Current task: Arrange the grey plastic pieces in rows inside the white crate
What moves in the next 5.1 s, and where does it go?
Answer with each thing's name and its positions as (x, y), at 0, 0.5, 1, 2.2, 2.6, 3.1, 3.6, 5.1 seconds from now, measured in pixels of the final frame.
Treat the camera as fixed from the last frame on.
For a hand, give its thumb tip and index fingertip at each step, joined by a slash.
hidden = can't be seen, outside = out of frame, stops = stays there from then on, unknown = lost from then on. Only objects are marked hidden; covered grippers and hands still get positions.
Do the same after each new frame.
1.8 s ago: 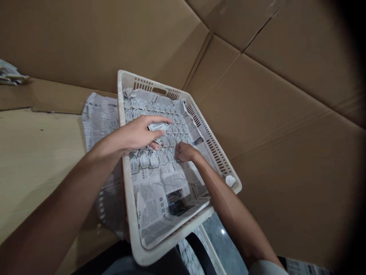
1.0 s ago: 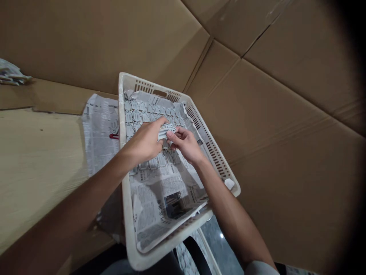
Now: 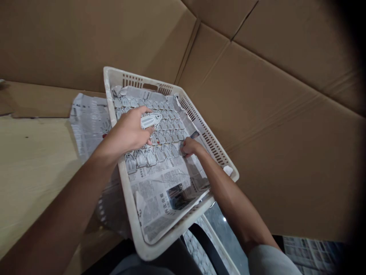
small stack of grey plastic pieces: (150, 120) (157, 129) (150, 129) (155, 127) (160, 126) (141, 119) (142, 117) hidden
grey plastic piece: hidden hidden (179, 118) (187, 146) hidden hidden hidden hidden
grey plastic piece: hidden hidden hidden hidden (167, 124) (194, 137) hidden hidden
left hand: (157, 131)/(153, 114) (161, 139)/(161, 126) (154, 136)/(151, 124) (160, 136)/(158, 124) (163, 134)/(163, 120) (147, 126)/(145, 117) (148, 124)/(145, 115) unknown
right hand: (181, 151)/(182, 146) (173, 123)/(172, 128) (177, 126)/(181, 124) (183, 143)/(186, 143) (168, 127)/(175, 126) (197, 141)/(195, 138) unknown

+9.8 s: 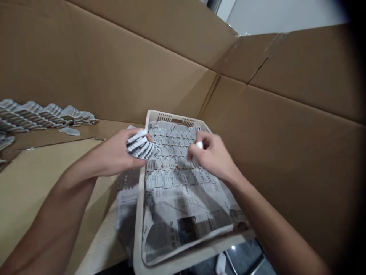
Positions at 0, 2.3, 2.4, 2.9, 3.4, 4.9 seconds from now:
thick stack of grey plastic pieces: (142, 146) (175, 149) (172, 146) (155, 132) (160, 137) (166, 140)
grey plastic piece: hidden (186, 136) (191, 132) (176, 196) (171, 197) (171, 199)
left hand: (148, 161)/(151, 145) (177, 157)/(179, 142) (176, 155)/(178, 139) (162, 142)/(157, 134) (167, 148)/(165, 134) (172, 148)/(167, 132)
right hand: (186, 151)/(195, 154) (191, 132)/(193, 141) (197, 130)/(198, 137) (177, 198)/(181, 196) (172, 198)/(176, 196) (181, 202)/(188, 194)

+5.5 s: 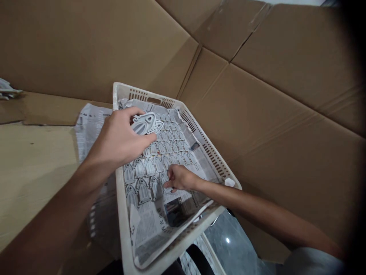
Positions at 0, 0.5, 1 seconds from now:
thick stack of grey plastic pieces: (146, 124) (145, 125) (153, 130)
left hand: (155, 134)/(147, 117) (154, 135)/(146, 117) (167, 131)/(160, 128)
right hand: (163, 190)/(169, 178) (165, 199)/(171, 183) (163, 194)/(172, 181)

